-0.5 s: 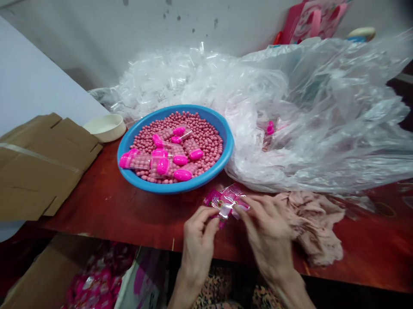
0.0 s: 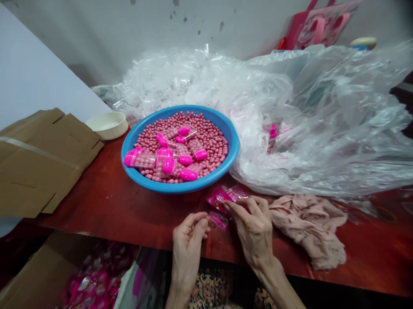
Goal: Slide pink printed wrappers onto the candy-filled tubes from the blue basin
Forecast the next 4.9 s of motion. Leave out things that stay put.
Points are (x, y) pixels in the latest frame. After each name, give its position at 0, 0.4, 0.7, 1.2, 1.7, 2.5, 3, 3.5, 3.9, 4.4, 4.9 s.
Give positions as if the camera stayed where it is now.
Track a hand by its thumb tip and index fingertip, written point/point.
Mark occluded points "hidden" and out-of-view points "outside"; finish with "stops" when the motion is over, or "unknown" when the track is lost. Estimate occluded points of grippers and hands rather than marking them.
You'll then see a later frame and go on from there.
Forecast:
pink printed wrapper: (220, 200) (221, 214) (219, 218) (219, 218) (214, 221) (182, 223) (185, 218) (199, 224) (202, 221) (206, 209) (207, 209)
candy-filled tube with pink cap: (197, 150) (197, 150) (197, 150) (197, 150) (197, 150) (193, 149) (218, 177) (223, 210) (225, 232) stops
left hand: (205, 217)/(209, 214) (219, 209)/(224, 210) (223, 215)/(223, 215) (216, 215)/(210, 204) (215, 217)/(219, 223) (169, 205)/(171, 216) (170, 203)/(174, 215) (192, 212)/(194, 226) (198, 209)/(194, 207) (212, 215)/(214, 213) (214, 215)/(216, 206)
right hand: (232, 204)/(224, 202) (228, 220)/(229, 205) (232, 221)/(230, 227) (233, 218)/(230, 231) (227, 222)/(223, 234) (199, 148)/(189, 151) (212, 171)/(204, 166) unknown

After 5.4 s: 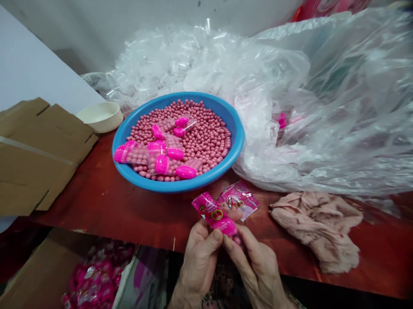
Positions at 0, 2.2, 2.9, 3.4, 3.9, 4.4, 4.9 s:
pink printed wrapper: (210, 210) (202, 208) (208, 208) (204, 206) (210, 202) (206, 204) (201, 206)
candy-filled tube with pink cap: (230, 234) (221, 236) (223, 236) (219, 235) (222, 233) (218, 232) (213, 235)
left hand: (223, 226)/(226, 210) (211, 219)/(220, 222) (213, 221)/(228, 223) (208, 220)/(224, 223) (214, 223)/(230, 224) (208, 218)/(225, 219) (208, 222)/(222, 220)
right hand: (232, 238)/(226, 231) (232, 256)/(215, 244) (227, 249)/(212, 237) (226, 257)/(211, 240) (224, 251)/(211, 236) (224, 247)/(211, 238) (227, 248)/(216, 245)

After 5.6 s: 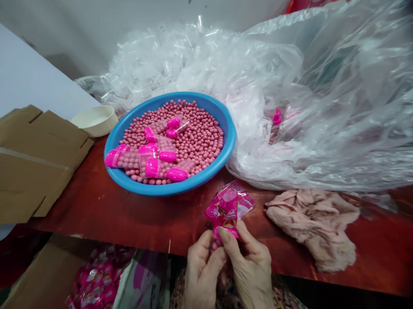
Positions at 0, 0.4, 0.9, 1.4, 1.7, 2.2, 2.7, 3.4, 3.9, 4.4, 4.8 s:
pink printed wrapper: (226, 213) (238, 216) (225, 210) (218, 205) (216, 207) (210, 203) (200, 214) (195, 212) (198, 221) (186, 220) (167, 214)
candy-filled tube with pink cap: (221, 241) (222, 241) (222, 235) (216, 239) (214, 236) (217, 232) (221, 237) (219, 239) (221, 246) (205, 248) (213, 241)
left hand: (227, 242)/(230, 251) (232, 246)/(234, 250) (227, 237)/(232, 238) (217, 228)/(222, 235) (216, 231)/(221, 242) (211, 229)/(214, 223) (218, 227)/(220, 226) (207, 222)/(214, 218) (211, 234)/(217, 230) (195, 220)/(208, 230) (175, 207)/(185, 211)
right hand: (219, 228)/(220, 237) (223, 224)/(221, 230) (216, 225)/(214, 228) unknown

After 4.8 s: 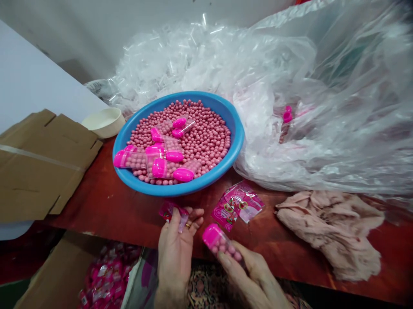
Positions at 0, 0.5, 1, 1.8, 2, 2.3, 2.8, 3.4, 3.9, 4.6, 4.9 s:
pink printed wrapper: (174, 215) (204, 224) (211, 226) (222, 240) (219, 240) (221, 245) (219, 245) (218, 248) (220, 248) (222, 255) (219, 256)
candy-filled tube with pink cap: (221, 243) (251, 217) stops
left hand: (182, 207)/(192, 211) (201, 217)/(222, 213) (214, 217)/(233, 218) (206, 226)/(211, 221) (207, 225)/(213, 225) (208, 229)/(213, 229) (209, 233)/(213, 236) (204, 231)/(205, 246) (205, 240)/(206, 238) (205, 241)/(205, 250) (204, 249)/(203, 251)
right hand: (219, 246)/(219, 259) (238, 241)/(232, 217) (234, 235)/(225, 220) (242, 236)/(228, 233) (242, 240)/(224, 229) (242, 241)/(224, 233) (238, 239)/(228, 237) (240, 244)/(226, 230) (243, 238)/(227, 227) (244, 240)/(232, 240) (241, 241)/(228, 237)

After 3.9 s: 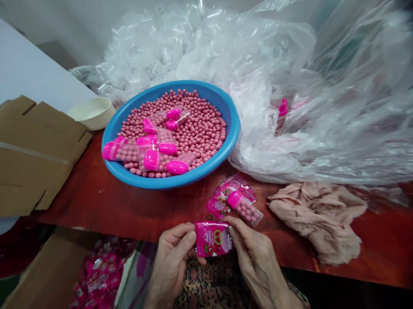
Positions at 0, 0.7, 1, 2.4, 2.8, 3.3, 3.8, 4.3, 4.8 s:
pink printed wrapper: (213, 239) (214, 245) (212, 246) (206, 259) (212, 261) (236, 264) (248, 298) (238, 286) (240, 290)
left hand: (199, 232)/(199, 229) (198, 232)/(198, 241) (198, 241)/(196, 243) (211, 251)/(210, 245) (213, 250)/(220, 244) (242, 260)/(241, 247) (252, 287)/(251, 277) (248, 283)/(237, 261) (247, 278)/(237, 267)
right hand: (235, 228)/(221, 219) (236, 231)/(225, 231) (234, 231)/(221, 228) (219, 261)/(219, 272) (229, 248)/(227, 264) (319, 297)/outside (290, 298)/(281, 299) (261, 306)/outside (269, 284)/(268, 273)

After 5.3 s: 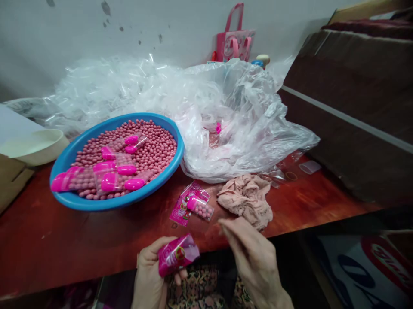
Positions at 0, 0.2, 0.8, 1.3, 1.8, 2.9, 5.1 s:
pink printed wrapper: (178, 254) (172, 248) (177, 247) (179, 251) (184, 254) (185, 249) (196, 221)
candy-filled tube with pink cap: (200, 209) (200, 206) (203, 227) (210, 240) (213, 246) (210, 246) (198, 217)
left hand: (184, 251)/(182, 244) (176, 244)/(174, 239) (178, 241)/(178, 236) (185, 246)/(185, 240) (190, 247)/(190, 240) (189, 239)/(187, 232) (205, 215)/(203, 225)
right hand: (226, 231)/(212, 222) (207, 212)/(203, 203) (208, 232)/(203, 211) (218, 239)/(208, 225) (223, 241)/(213, 231) (219, 237)/(209, 230) (196, 185)/(188, 198)

